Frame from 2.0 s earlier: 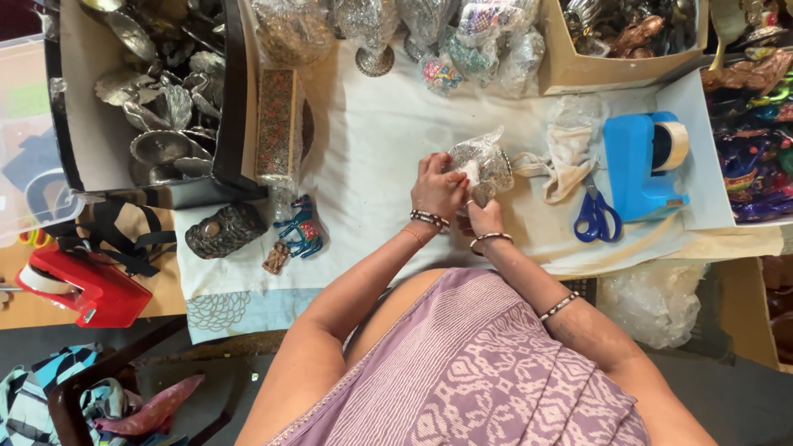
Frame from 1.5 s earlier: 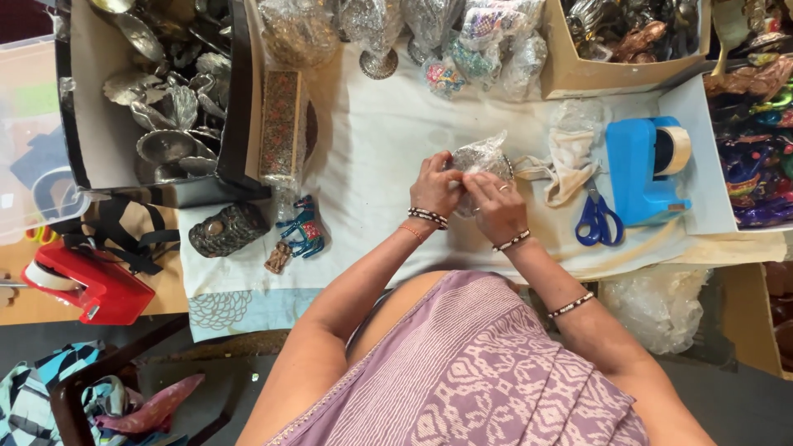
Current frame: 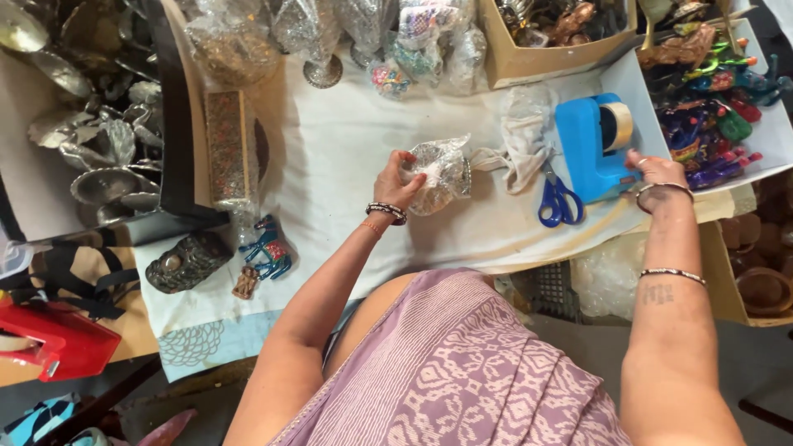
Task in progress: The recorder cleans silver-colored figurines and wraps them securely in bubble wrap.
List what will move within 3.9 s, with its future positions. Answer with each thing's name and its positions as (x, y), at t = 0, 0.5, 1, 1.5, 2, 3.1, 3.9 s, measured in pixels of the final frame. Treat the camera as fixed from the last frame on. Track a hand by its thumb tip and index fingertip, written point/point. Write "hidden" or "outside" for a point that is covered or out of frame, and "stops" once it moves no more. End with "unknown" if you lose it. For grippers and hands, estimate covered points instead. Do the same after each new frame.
left hand: (424, 173)/(409, 158) (422, 174)/(407, 159) (422, 174)/(407, 160) (423, 173)/(408, 159) (420, 172)/(411, 151) (416, 178)/(421, 159) (434, 146)/(427, 126)
right hand: (627, 155)/(624, 162) (654, 181)/(653, 184) (633, 188)/(629, 192) (539, 188)/(540, 172) (422, 166)/(429, 178) (440, 187)/(460, 200) (459, 178)/(463, 163)

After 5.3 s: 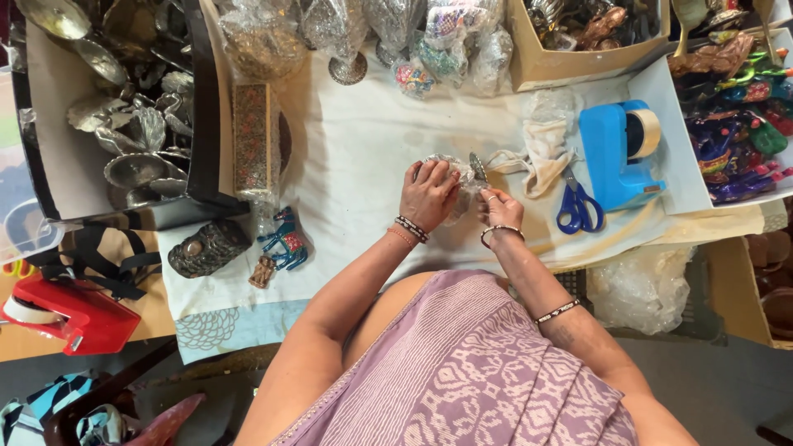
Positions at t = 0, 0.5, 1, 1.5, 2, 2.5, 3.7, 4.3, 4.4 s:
left hand: (455, 188)/(457, 173) (453, 191)/(453, 177) (449, 192)/(455, 168) (457, 177)/(449, 173) (455, 179)/(429, 160) stops
right hand: (482, 191)/(481, 191) (463, 182)/(465, 178) (462, 199)/(455, 178) (469, 186)/(483, 185) (492, 198)/(503, 186) (664, 199)/(660, 207) (661, 179)/(658, 183) (660, 197)/(659, 202) (659, 198)/(655, 203)

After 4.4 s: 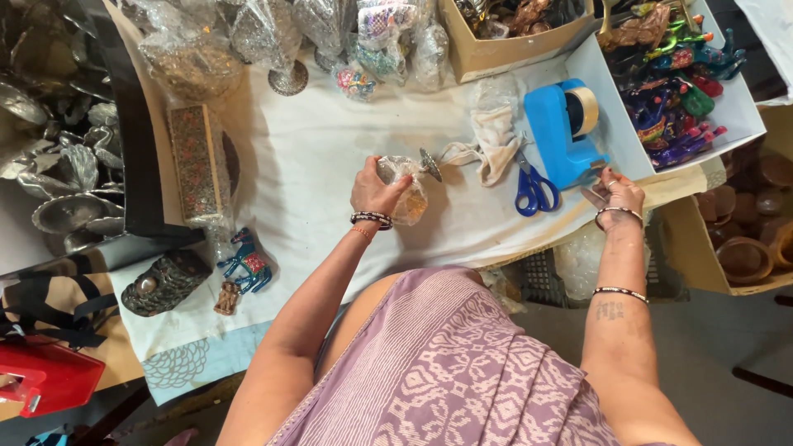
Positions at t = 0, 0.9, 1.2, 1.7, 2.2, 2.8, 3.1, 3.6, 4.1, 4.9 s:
left hand: (411, 177)/(380, 159) (411, 177)/(382, 160) (410, 179)/(380, 159) (409, 179)/(379, 159) (412, 177)/(384, 161) (407, 180)/(385, 161) (408, 181)/(385, 162) (409, 180)/(385, 162) (406, 179)/(410, 170) (394, 164)/(395, 155)
right hand: (608, 167)/(606, 172) (592, 193)/(595, 192) (612, 172)/(611, 173) (604, 172)/(603, 177) (574, 202)/(576, 197) (413, 173)/(418, 173) (418, 170)/(420, 173) (423, 174)/(423, 172) (418, 179)/(422, 176) (423, 207)/(406, 184)

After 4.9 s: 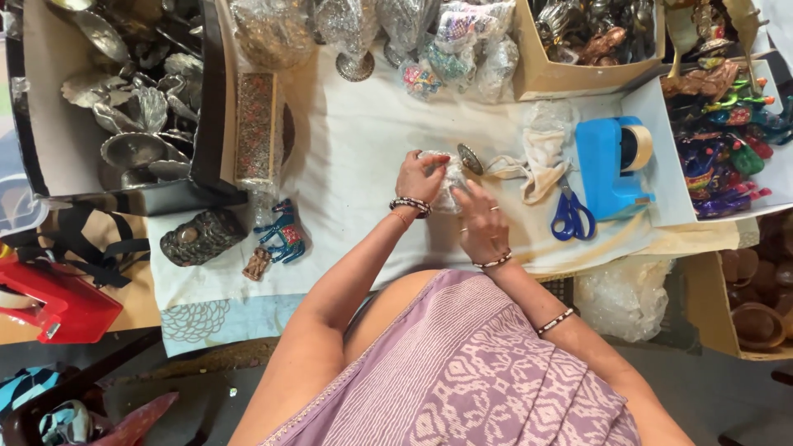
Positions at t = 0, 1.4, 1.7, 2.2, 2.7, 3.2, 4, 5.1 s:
bubble-wrapped silver fan-shaped figurine: (449, 177) (432, 176) (427, 190) (419, 171) (367, 70) (368, 57) (368, 45) (305, 38)
left hand: (442, 168)/(446, 159) (417, 158)/(411, 148) (417, 157)/(413, 145) (400, 158)/(398, 153) (343, 56)/(336, 50) (351, 38)/(345, 29) (389, 69)/(336, 22) (332, 67)/(268, 27)
right hand: (468, 214)/(458, 189) (464, 154)/(455, 156) (452, 166)/(443, 166) (456, 152)/(453, 141) (442, 192)/(448, 161) stops

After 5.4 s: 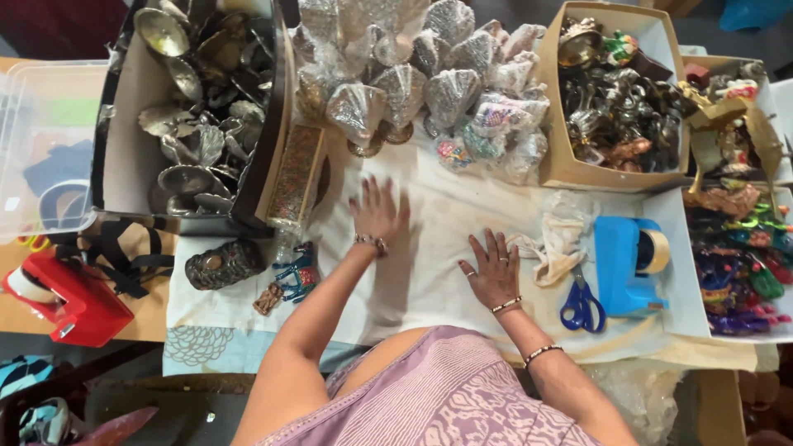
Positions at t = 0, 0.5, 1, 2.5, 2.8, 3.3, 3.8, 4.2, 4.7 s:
white cleaning rag: (556, 248) (549, 246) (515, 277) (522, 286) stops
small clear piece of bubble wrap: (567, 208) (567, 208) (567, 208) (506, 240) (505, 252) (515, 251) (516, 249) (493, 250) (485, 235)
left hand: (406, 209)/(386, 178) (409, 252)/(399, 220) (408, 251)/(399, 221) (492, 236)/(493, 233) (485, 234)/(487, 239) (503, 263)/(495, 240) (523, 259)/(508, 234) (505, 259)/(499, 233) (474, 255)/(472, 232)
right hand: (461, 264)/(472, 237) (522, 238)/(536, 222) (504, 290)/(506, 275) (526, 245)/(524, 231) (535, 243)/(535, 230) (549, 236)/(543, 229) (550, 235)/(547, 227) (517, 248)/(514, 240) (513, 218)/(512, 212)

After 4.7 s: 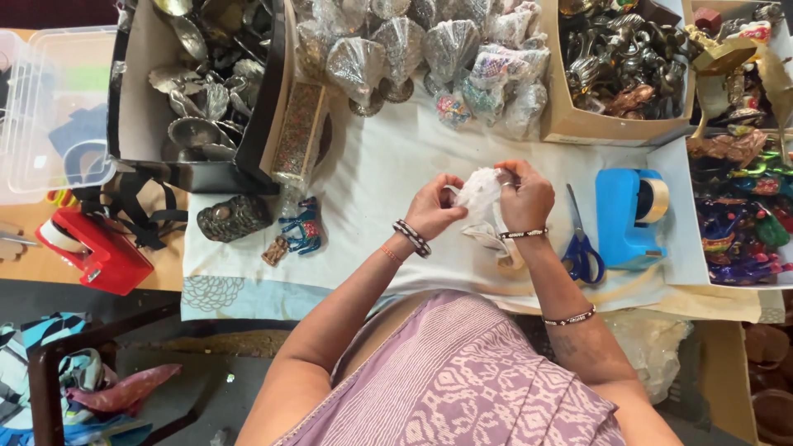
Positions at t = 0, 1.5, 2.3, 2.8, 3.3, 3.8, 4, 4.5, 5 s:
small clear piece of bubble wrap: (478, 193) (451, 188) (446, 182) (452, 182) (458, 201) (432, 184) (430, 182) (450, 213) (435, 191)
blue-handled scissors: (580, 243) (584, 246) (497, 232) (472, 237) (466, 230) (551, 222) (573, 242) stops
left hand: (465, 211)/(463, 189) (438, 182)/(437, 179) (433, 200)/(444, 168) (435, 205)/(445, 165) (435, 221)/(460, 182) (423, 206)/(432, 158) (419, 200)/(428, 156) (454, 206)/(459, 175) (446, 198)/(437, 155)
right hand: (503, 172)/(501, 166) (577, 276)/(592, 266) (501, 276)/(489, 242) (481, 263)/(469, 241) (471, 255)/(460, 234) (534, 239)/(555, 220) (564, 262)/(586, 245) (459, 223)/(462, 198) (459, 204)/(457, 206)

